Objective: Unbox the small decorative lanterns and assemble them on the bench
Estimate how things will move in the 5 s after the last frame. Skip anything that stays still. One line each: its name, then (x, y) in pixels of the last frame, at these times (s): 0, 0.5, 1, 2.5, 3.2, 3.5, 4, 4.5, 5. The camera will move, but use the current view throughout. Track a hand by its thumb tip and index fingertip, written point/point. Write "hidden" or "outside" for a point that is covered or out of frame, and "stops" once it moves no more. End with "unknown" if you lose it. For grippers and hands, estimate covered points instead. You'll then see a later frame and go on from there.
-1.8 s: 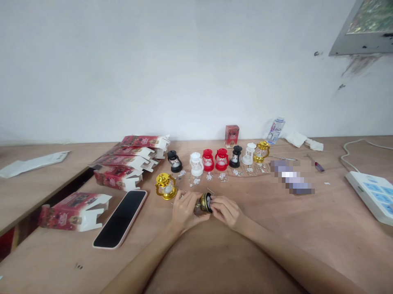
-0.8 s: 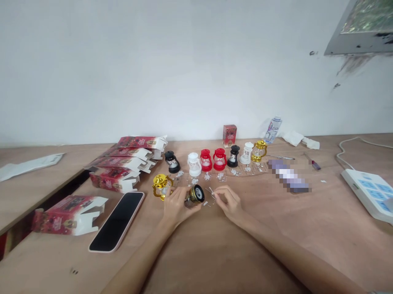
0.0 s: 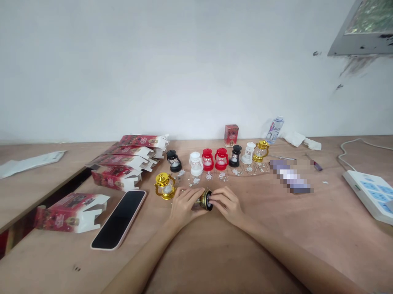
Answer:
bronze mini lantern: (203, 201) (203, 201) (205, 200) (205, 190) (194, 180) (190, 178) (193, 187) stops
red cardboard lantern box: (231, 135) (231, 135) (231, 135) (231, 135) (231, 135) (231, 135) (229, 134) (231, 136) (237, 158)
left hand: (208, 206)/(206, 191) (207, 207)/(206, 193) (211, 207)/(206, 193) (199, 186)/(200, 184) (202, 185)/(202, 185) (200, 180)/(200, 180) (219, 205)/(226, 184) (239, 243)/(244, 216) (227, 213)/(226, 196)
right hand: (212, 201)/(210, 200) (211, 200)/(210, 202) (214, 199)/(210, 199) (210, 201)/(208, 190) (212, 198)/(208, 187) (209, 204)/(208, 188) (231, 137)/(227, 130) (229, 138)/(230, 128) (257, 158)/(252, 151)

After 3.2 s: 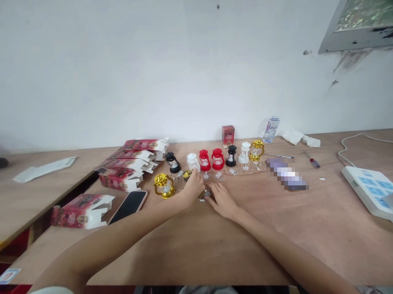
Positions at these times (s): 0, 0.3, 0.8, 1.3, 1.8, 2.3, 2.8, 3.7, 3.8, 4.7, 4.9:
bronze mini lantern: hidden hidden hidden hidden hidden hidden hidden (243, 178) (240, 179) (230, 184) (230, 184)
red cardboard lantern box: (228, 135) (228, 135) (224, 134) (228, 137) (231, 158) (211, 191) (206, 188) (188, 174) (186, 172) (193, 146) (195, 146)
left hand: (199, 185)/(199, 185) (196, 180)/(197, 180) (213, 202)/(219, 182) (231, 238)/(237, 212) (220, 210)/(219, 194) (201, 196)/(202, 187) (193, 192)/(189, 181) unknown
right hand: (208, 197)/(204, 186) (204, 202)/(204, 187) (225, 138)/(221, 131) (225, 138)/(226, 129) (246, 156)/(243, 151) unknown

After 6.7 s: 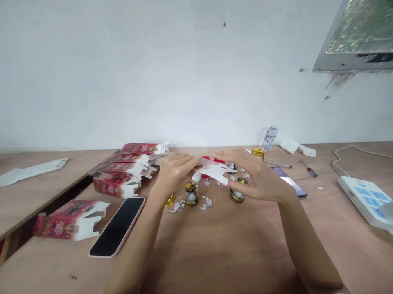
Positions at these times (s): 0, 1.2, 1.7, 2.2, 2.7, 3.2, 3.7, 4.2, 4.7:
bronze mini lantern: (238, 191) (238, 191) (241, 194) (217, 201) (215, 201) (224, 214) (209, 199) (204, 210) (211, 215)
red cardboard lantern box: (200, 167) (63, 207) (70, 217) stops
thin wire lantern handle: hidden hidden hidden hidden (230, 197) (240, 201) (239, 192) (232, 196) (232, 196)
small white battery cover: hidden hidden hidden hidden hidden hidden hidden (207, 207) (218, 213)
left hand: (196, 163)/(201, 167) (63, 219)/(82, 201) (68, 207)/(84, 187) (219, 207)/(213, 206) (214, 206)/(209, 204) (222, 220)/(218, 210) (209, 209)/(194, 196) (213, 220)/(202, 199) (219, 225)/(213, 203)
right hand: (226, 180)/(212, 159) (244, 189)/(239, 174) (246, 189)/(241, 181) (234, 195)/(234, 183) (234, 206)/(235, 209) (236, 193)/(238, 200) (240, 189)/(240, 190) (242, 193)/(241, 199) (248, 192)/(240, 186)

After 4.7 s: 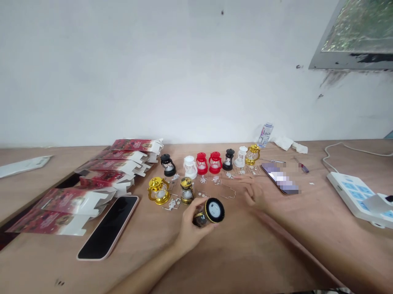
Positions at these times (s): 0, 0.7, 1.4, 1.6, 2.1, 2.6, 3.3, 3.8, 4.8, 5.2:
left hand: (215, 222)/(209, 201) (210, 214)/(207, 199) (211, 216)/(209, 200) (207, 213)/(207, 198) (210, 217)/(210, 201) (210, 217)/(210, 200) (212, 217)/(211, 202) (210, 216)/(211, 203) (212, 217)/(211, 205) (209, 214)/(210, 202)
right hand: (244, 189)/(236, 182) (232, 187)/(230, 190) (224, 197)/(224, 198) (217, 208)/(215, 210) (219, 207)/(214, 207) (217, 208)/(216, 207) (220, 213)/(217, 209) (220, 214)/(217, 209) (218, 214)/(218, 212) (219, 211)/(215, 208)

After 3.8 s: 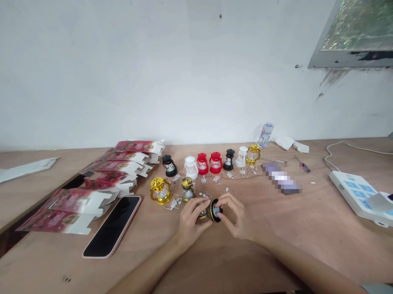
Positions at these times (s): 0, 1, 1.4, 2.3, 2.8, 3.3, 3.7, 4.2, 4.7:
small white battery cover: (216, 210) (216, 210) (215, 208) (224, 195) (226, 192) hidden hidden hidden hidden
right hand: (221, 213)/(217, 209) (219, 213)/(219, 211) (219, 211)/(216, 208) (231, 196)/(228, 197) (228, 194)/(226, 195) (222, 206)/(218, 208) (222, 206)/(218, 208) (223, 207)/(219, 208) (220, 204)/(218, 207)

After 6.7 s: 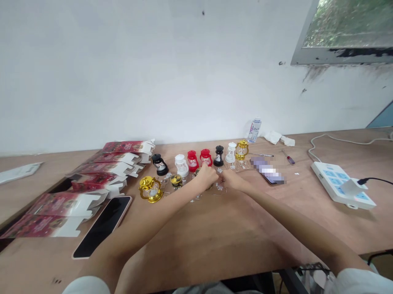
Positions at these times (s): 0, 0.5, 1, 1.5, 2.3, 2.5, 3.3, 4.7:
left hand: (211, 178)/(210, 181) (216, 190)/(221, 180) (211, 222)/(216, 218) (207, 229)/(208, 229) (206, 218)/(205, 210) (205, 212)/(203, 212) (205, 213)/(202, 213) (179, 185)/(173, 174)
right hand: (224, 184)/(220, 187) (223, 185)/(220, 189) (219, 171)/(215, 172) (196, 236)/(184, 228) (210, 206)/(204, 204) (212, 205)/(210, 209) (211, 204)/(208, 207) (211, 202)/(202, 195)

